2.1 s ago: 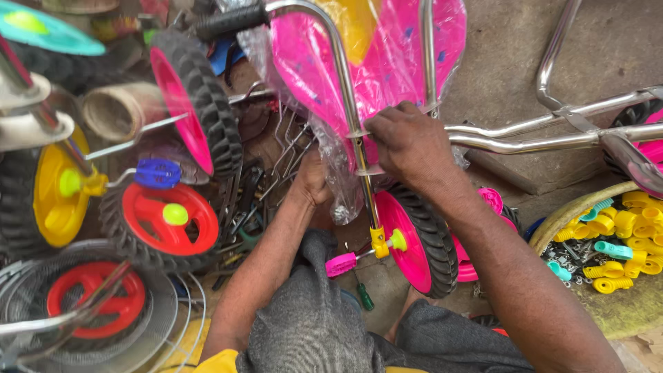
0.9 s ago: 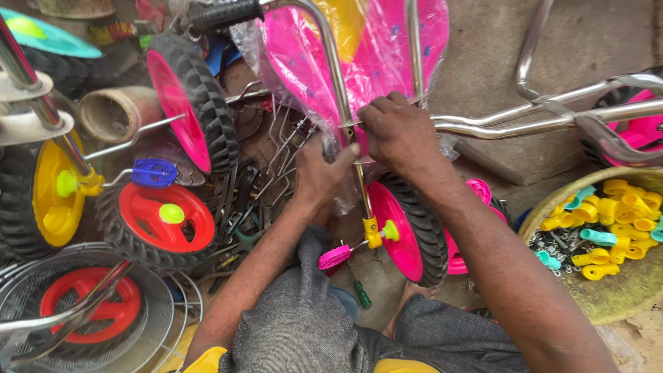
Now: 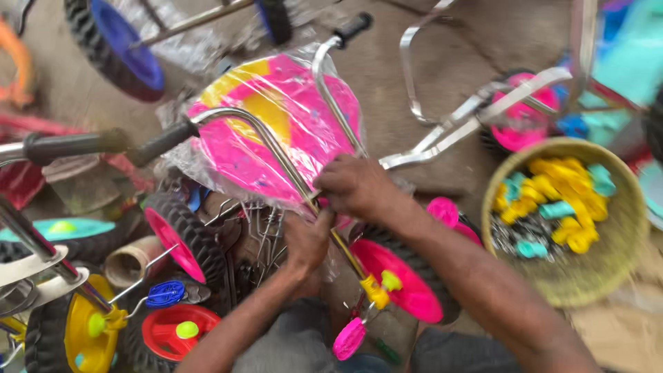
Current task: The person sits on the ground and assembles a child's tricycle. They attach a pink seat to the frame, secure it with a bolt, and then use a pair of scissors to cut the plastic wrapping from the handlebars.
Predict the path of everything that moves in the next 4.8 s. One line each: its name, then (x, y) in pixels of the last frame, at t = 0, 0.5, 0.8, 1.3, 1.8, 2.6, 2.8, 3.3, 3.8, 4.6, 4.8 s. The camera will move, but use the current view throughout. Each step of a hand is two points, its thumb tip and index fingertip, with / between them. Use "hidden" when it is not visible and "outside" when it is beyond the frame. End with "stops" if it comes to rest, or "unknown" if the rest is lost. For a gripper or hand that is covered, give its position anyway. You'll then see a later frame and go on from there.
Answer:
chrome tricycle with pink wheels: (352, 212) (477, 263) (475, 304) (483, 282) (411, 326) (480, 293) (468, 276) (491, 285) (507, 253) (500, 279) (501, 286)
plastic-wrapped pink, yellow and purple fairing: (275, 130) (464, 148) (511, 210) (515, 201) (562, 277) (567, 209) (532, 182) (626, 193) outside (579, 180) (577, 192)
left hand: (332, 205)/(332, 206) (506, 266)/(465, 245) (492, 258)/(471, 241) (493, 261)/(460, 217) (491, 324)/(468, 310) (421, 218)/(417, 213) (408, 157)/(413, 149) (470, 175)/(521, 152) (554, 130)/(548, 50) (454, 145)/(500, 123) (447, 147)/(491, 131)
right hand: (333, 193)/(324, 185) (518, 202)/(499, 186) (542, 286)/(566, 249) (613, 231)/(562, 198) outside outside outside/(651, 174) outside (611, 225)/(612, 183) outside/(645, 220) outside

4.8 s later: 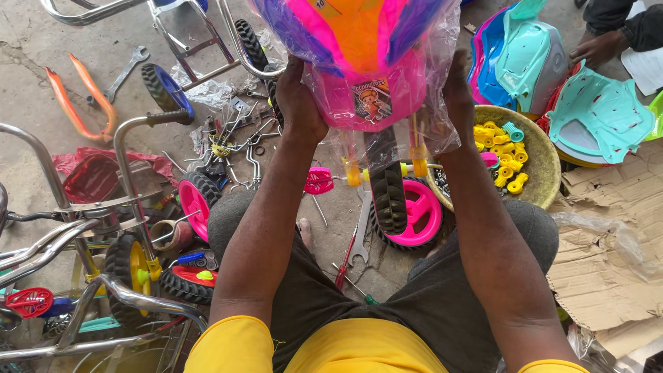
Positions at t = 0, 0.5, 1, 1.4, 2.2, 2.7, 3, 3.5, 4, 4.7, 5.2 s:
chrome tricycle with pink wheels: (381, 145) (385, 143) (386, 146) (388, 145) (378, 155) (391, 155) (392, 158) (398, 159) (399, 166) (384, 169) (396, 166)
plastic-wrapped pink, yellow and purple fairing: (360, 47) (363, 50) (365, 48) (372, 49) (380, 47) (389, 48) (383, 50) (392, 36) (384, 65) (357, 67) (374, 54)
left hand: (291, 53)/(315, 43) (292, 54)/(318, 46) (292, 55)/(317, 46) (297, 56)/(321, 48) (307, 60)/(326, 46) (303, 59)/(328, 43) (304, 63)/(330, 51) (313, 66)/(339, 54) (311, 68)/(331, 54) (300, 68)/(319, 61) (241, 53)/(282, 30)
right hand: (469, 51)/(422, 38) (471, 48)/(449, 65) (431, 75)/(438, 70) (476, 45)/(470, 49) (434, 58)/(416, 51) (441, 60)/(422, 52) (436, 69)/(423, 60) (444, 72)/(421, 60) (433, 76)/(419, 59) (422, 88)/(414, 82) (432, 93)/(421, 103)

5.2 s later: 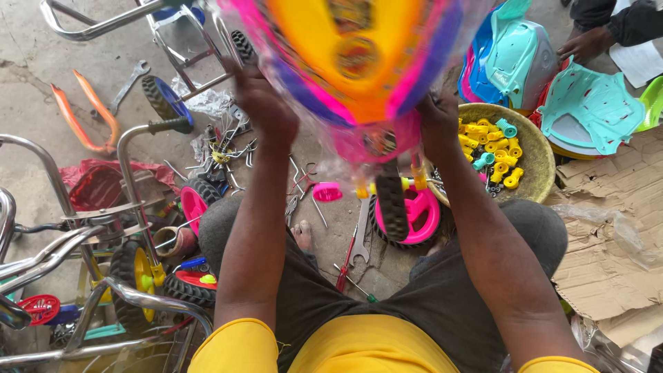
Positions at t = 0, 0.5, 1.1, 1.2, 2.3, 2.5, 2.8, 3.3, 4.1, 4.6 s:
chrome tricycle with pink wheels: (385, 166) (383, 179) (393, 173) (394, 175) (379, 170) (375, 174) (380, 170) (344, 149) (280, 124) (279, 119)
plastic-wrapped pink, yellow and purple fairing: (357, 57) (427, 78) (441, 143) (441, 142) (364, 138) (354, 132) (340, 104) (284, 79) (212, 92) (208, 97)
left hand: (227, 64)/(266, 38) (248, 118)/(262, 66) (332, 131)/(345, 109) (322, 123)/(338, 107) (328, 134)/(319, 122) (333, 120)/(331, 114) (328, 123)/(311, 117) (323, 122)/(311, 102) (232, 136)/(241, 137) (276, 134)/(252, 127)
right hand: (418, 92)/(408, 102) (426, 127)/(419, 110) (427, 131)/(414, 117) (427, 131)/(415, 117) unknown

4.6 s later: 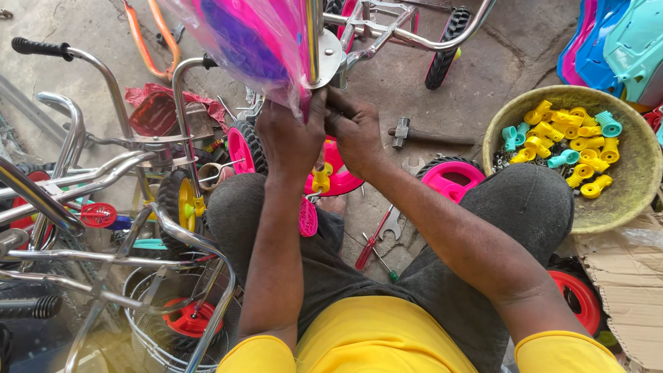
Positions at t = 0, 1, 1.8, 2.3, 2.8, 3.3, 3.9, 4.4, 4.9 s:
chrome tricycle with pink wheels: (329, 78) (322, 86) (333, 75) (338, 65) (333, 69) (334, 72) (334, 85) (344, 93) (358, 85)
plastic-wrapped pink, yellow and purple fairing: (259, 41) (253, 45) (273, 44) (271, 41) (277, 47) (279, 50) (279, 41) (283, 34) (306, 37)
left hand: (323, 94)/(300, 83) (299, 98)/(289, 98) (325, 96)/(305, 72) (325, 92)/(306, 71) (327, 96)/(304, 78) (334, 103)/(305, 77) (304, 88)/(305, 81) (312, 90)/(317, 87) (329, 82)/(333, 78)
right hand: (325, 111)/(315, 90) (316, 103)/(313, 81) (325, 81)/(329, 63) (327, 92)/(324, 72) (326, 82)/(328, 74) (327, 76)/(334, 74) (334, 83)/(342, 84) (343, 90)/(351, 93) (358, 78)/(366, 78)

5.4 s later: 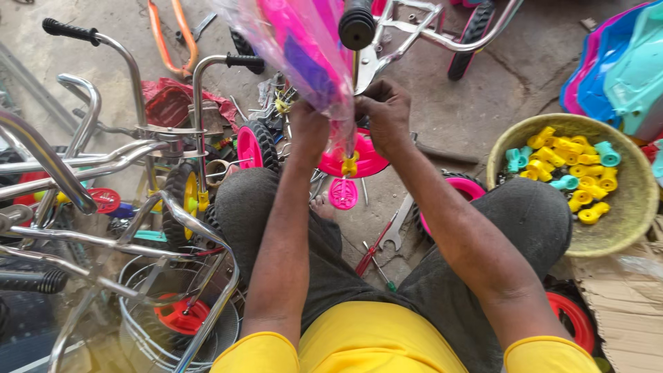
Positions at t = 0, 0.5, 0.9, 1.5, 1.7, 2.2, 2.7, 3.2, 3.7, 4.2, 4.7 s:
chrome tricycle with pink wheels: (360, 93) (366, 111) (360, 122) (363, 117) stops
plastic-wrapped pink, yellow and purple fairing: (300, 57) (286, 85) (277, 100) (284, 96) stops
left hand: (326, 100)/(334, 92) (348, 147)/(343, 142) (329, 151)/(327, 153) (329, 131)/(335, 132) (320, 150)/(326, 152) (320, 179)/(316, 180) (334, 178)/(334, 179) (353, 179)/(351, 182) (413, 186)/(410, 183) (396, 173)/(387, 168) (373, 131)/(354, 132)
right hand: (356, 97)/(363, 96) (372, 127)/(374, 122) (382, 132)/(387, 129) (383, 146)/(387, 141) (389, 153)/(392, 147) (409, 176)/(411, 171) (405, 178)/(408, 173) (399, 174)/(404, 169) (415, 180)/(415, 176) (403, 172)/(405, 171) (396, 152)/(394, 148)

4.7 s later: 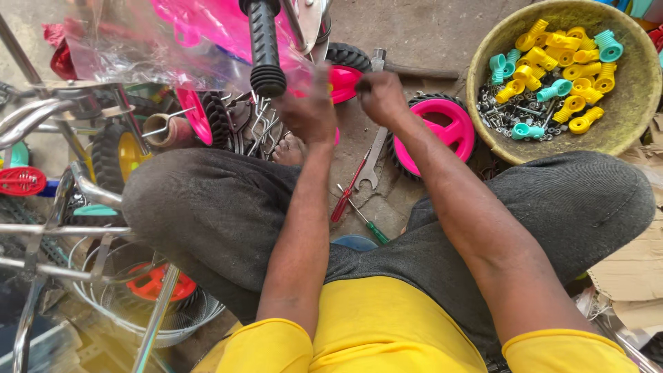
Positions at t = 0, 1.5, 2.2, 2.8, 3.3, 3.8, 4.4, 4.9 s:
chrome tricycle with pink wheels: (314, 47) (302, 55) (293, 55) (290, 51) stops
plastic-wrapped pink, yellow and purple fairing: (197, 36) (183, 47) (172, 49) (159, 51) (150, 35) (152, 33) (149, 50) (164, 47)
left hand: (320, 72)/(297, 76) (287, 68)/(290, 72) (286, 66)/(285, 72) (275, 67)/(274, 72) (276, 60)/(274, 67) (279, 62)/(279, 62) (272, 69)/(275, 80) (257, 65)/(263, 76)
right hand: (358, 89)/(356, 85) (303, 54)/(303, 47) (289, 53)/(282, 57) (287, 51)/(282, 60) (284, 51)/(282, 59) (284, 49)/(281, 58) (281, 50)/(277, 60) (286, 54)/(280, 61)

